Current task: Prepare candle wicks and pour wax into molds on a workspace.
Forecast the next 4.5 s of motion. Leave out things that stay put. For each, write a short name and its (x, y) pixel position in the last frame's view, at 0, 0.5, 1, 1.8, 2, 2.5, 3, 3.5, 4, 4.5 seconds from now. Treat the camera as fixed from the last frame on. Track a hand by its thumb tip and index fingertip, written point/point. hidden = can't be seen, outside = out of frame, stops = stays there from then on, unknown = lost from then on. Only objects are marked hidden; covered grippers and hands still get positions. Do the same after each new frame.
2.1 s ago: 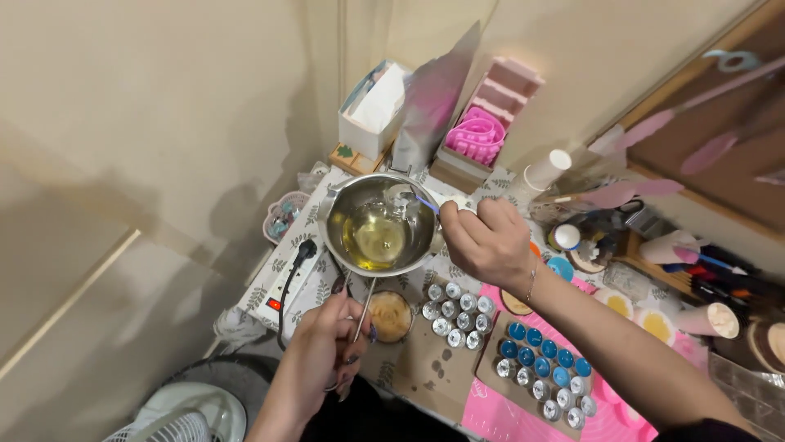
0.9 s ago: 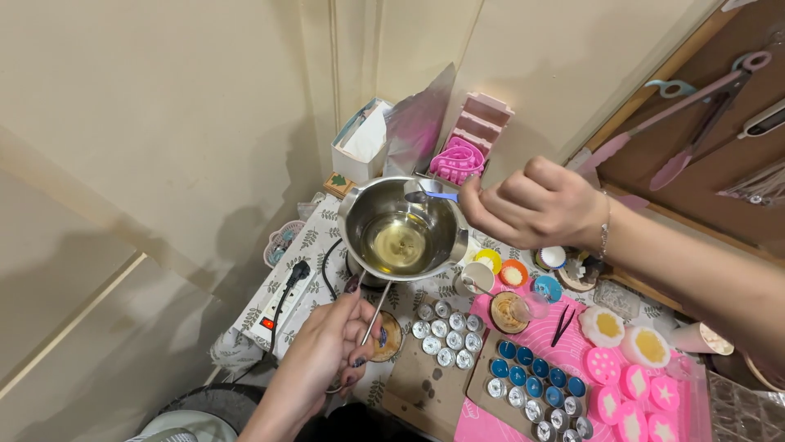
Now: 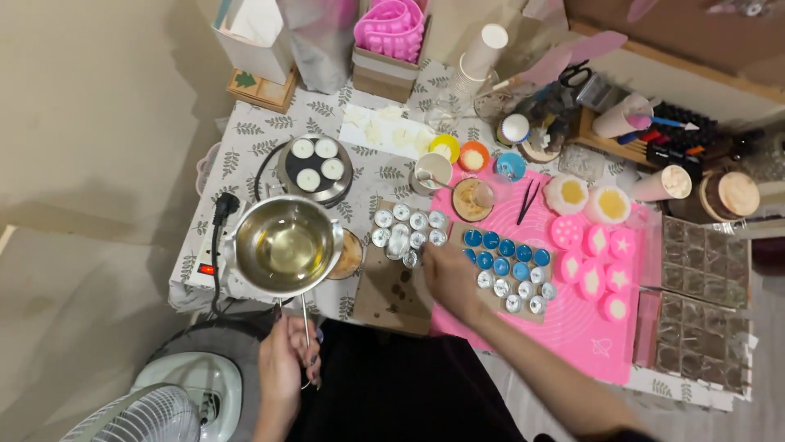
steel melting pot with long handle: (283, 246) (299, 248) (299, 248) (310, 253) (313, 255) (320, 250) (316, 255) (346, 267) stops
blue-handled tweezers: hidden hidden hidden (421, 270) (419, 276) (434, 297) (462, 307) (523, 344) (631, 353) (581, 328)
aluminium tealight cup: (396, 246) (382, 257) (375, 252) (382, 260) stops
left hand: (280, 317)/(313, 333) (287, 317)/(315, 337) (284, 316)/(312, 336) (289, 315)/(313, 335) (291, 313)/(315, 334) (296, 303)/(318, 328) (277, 310)/(306, 323) (290, 375)/(296, 380) (518, 358)/(513, 359) (495, 355)/(469, 338)
right hand: (427, 254)/(428, 254) (404, 272)/(404, 267) (398, 270)/(403, 265) (423, 279)/(428, 283) (421, 284)/(426, 287) (441, 306)/(439, 299) (468, 319)/(467, 311) (530, 354)/(524, 342) (631, 371)/(617, 361) (579, 341)/(570, 326)

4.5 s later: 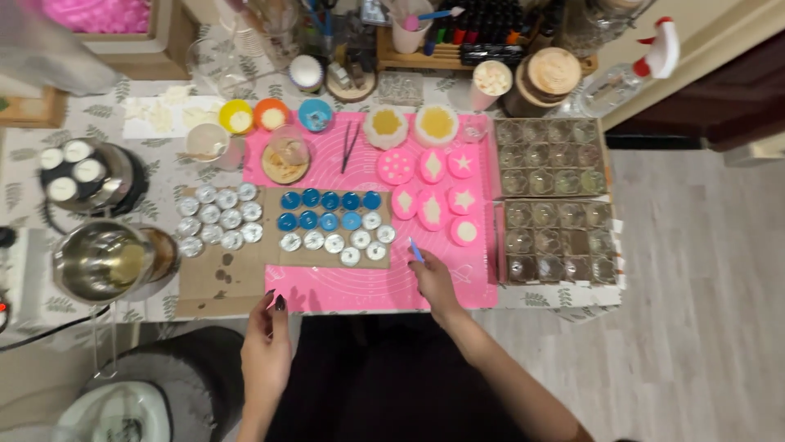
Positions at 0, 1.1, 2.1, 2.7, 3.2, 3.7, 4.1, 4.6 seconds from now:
blue-handled tweezers: (416, 252) (393, 251) (435, 248) (407, 231) (405, 224) (346, 220) (267, 214) (294, 227)
white paper tissue: outside outside outside outside outside outside outside (261, 252)
left hand: (280, 308)/(267, 299) (230, 340)/(261, 329) (270, 313)/(267, 300) (191, 246)/(163, 228) outside outside outside (248, 300)/(241, 264)
right hand: (412, 265)/(408, 253) (390, 265)/(387, 257) (440, 263)/(433, 260) (415, 244)/(409, 242) (407, 230)/(402, 226) unknown

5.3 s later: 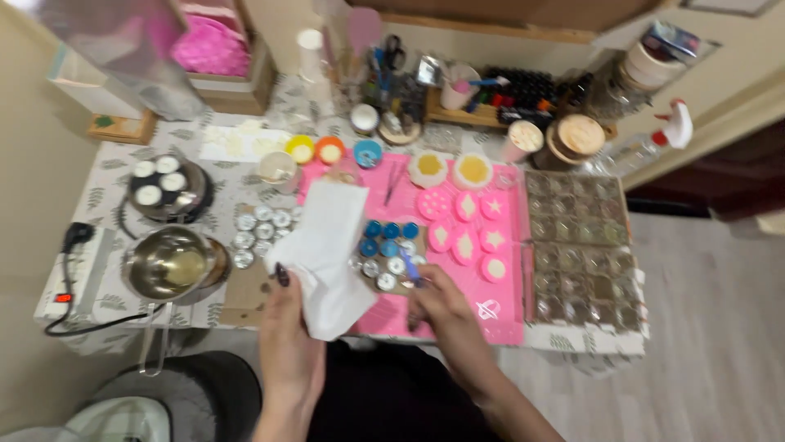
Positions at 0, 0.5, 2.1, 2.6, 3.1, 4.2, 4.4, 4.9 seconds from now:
blue-handled tweezers: (410, 266) hidden (341, 358) hidden hidden (434, 312) (443, 303) (439, 279)
white paper tissue: (324, 258) (384, 256) (383, 310) (434, 298) (423, 269) (465, 319) (495, 305) (520, 346)
left hand: (303, 285)/(317, 272) (351, 285)/(351, 271) (337, 339)/(350, 333) unknown
right hand: (417, 292)/(404, 285) (368, 324)/(354, 311) (394, 307)/(383, 294) (414, 299)/(412, 276) (417, 275)/(411, 256) (476, 310)/(464, 294) (517, 326)/(504, 317) (553, 348)/(536, 330)

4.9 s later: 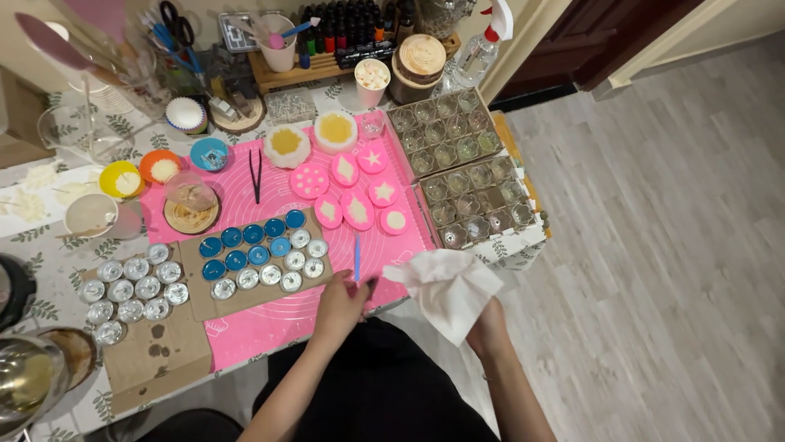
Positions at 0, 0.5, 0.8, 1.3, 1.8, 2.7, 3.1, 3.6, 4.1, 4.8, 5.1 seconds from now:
white paper tissue: (446, 289) (405, 293) (389, 298) (402, 317) (410, 320) (372, 315) (359, 312) (358, 293) (340, 301) (411, 229) (402, 242)
pink silicone mold with round cavity: (394, 220) (394, 220) (394, 220) (394, 220) (394, 220) (394, 220) (394, 220) (394, 220) (396, 217) (413, 239) (408, 243)
left hand: (370, 288)/(357, 271) (362, 289)/(356, 277) (330, 284)/(342, 288) (329, 328)/(345, 323) (405, 318)/(411, 313) (360, 291)/(364, 284) (348, 288)/(345, 281) (344, 285)/(348, 280) (329, 302)/(323, 294) (390, 257)/(383, 242) (272, 342)/(294, 346)
right hand: (474, 277)/(456, 267) (454, 256)/(420, 263) (427, 284)/(419, 290) (458, 309)/(452, 309) (450, 272)/(434, 255) (384, 289)/(381, 291) (373, 290)/(364, 282) (376, 285)/(367, 276) (388, 238)/(409, 202) (405, 252)/(421, 226) (398, 254)/(415, 219)

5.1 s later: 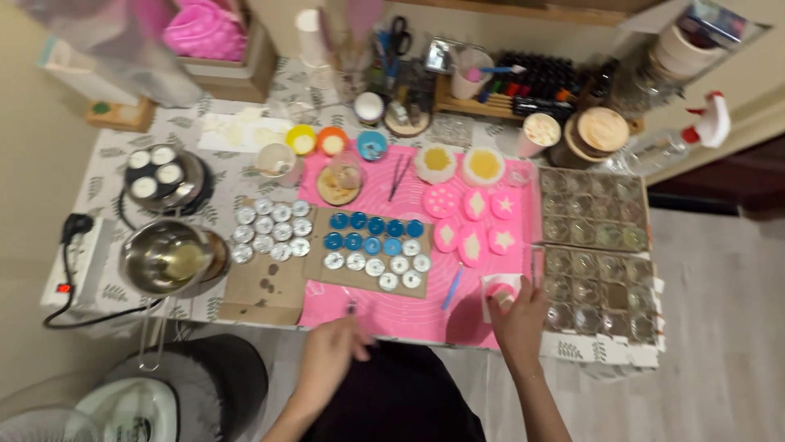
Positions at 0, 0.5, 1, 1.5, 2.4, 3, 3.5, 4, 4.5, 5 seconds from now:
small blue dye bottle: hidden hidden hidden hidden hidden hidden hidden (475, 141) (308, 261) (221, 282)
small black bottle cap: hidden hidden hidden hidden hidden hidden hidden (478, 121) (278, 246) (165, 275)
left hand: (350, 324)/(365, 336) (106, 319)/(135, 315) (58, 291)/(60, 283) (52, 287)/(80, 292) (49, 278)/(71, 275) (215, 233)/(218, 209) (302, 209)/(304, 190) (326, 235)/(323, 223) (289, 258)/(289, 244) (198, 287)/(200, 282)
right hand: (486, 300)/(520, 276) (363, 261)/(370, 252) (283, 247)/(283, 257) (261, 247)/(266, 255) (280, 240)/(277, 260) (429, 170)/(440, 164) (481, 95)/(497, 85) (468, 145)/(474, 143) (326, 262)/(317, 263) (233, 281)/(225, 280)

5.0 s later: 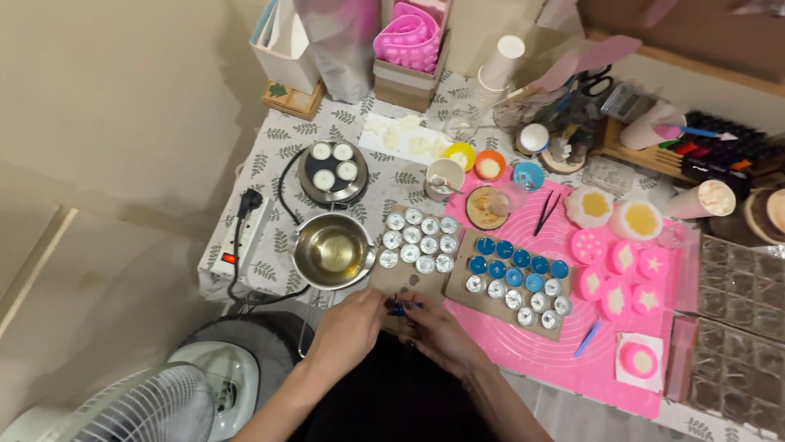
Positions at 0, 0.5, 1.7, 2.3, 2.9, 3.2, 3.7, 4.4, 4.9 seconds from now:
small blue dye bottle: (397, 306) (419, 289) (529, 226) (557, 229) (617, 259) (592, 238) (545, 205) (593, 209) (597, 217)
small black bottle cap: (389, 303) (405, 284) (463, 262) (479, 306) stops
small clear plastic cup: (498, 204) (498, 204) (498, 204) (498, 204) (498, 200) (501, 209) (480, 204) (526, 222) (503, 219)
left hand: (381, 308)/(381, 303) (412, 296)/(415, 276) (455, 275)/(457, 263) (487, 319)/(473, 297) (521, 203)/(501, 188) (509, 204)/(506, 201) (495, 203)/(502, 182) (541, 239)/(536, 196) (519, 236)/(509, 202)
right hand: (407, 307)/(395, 302) (433, 289)/(422, 283) (537, 220)/(518, 205) (566, 234)/(559, 226) (626, 264)/(621, 254) (596, 249)/(594, 230) (537, 212)/(545, 199) (616, 206)/(598, 202) (612, 222)/(596, 215)

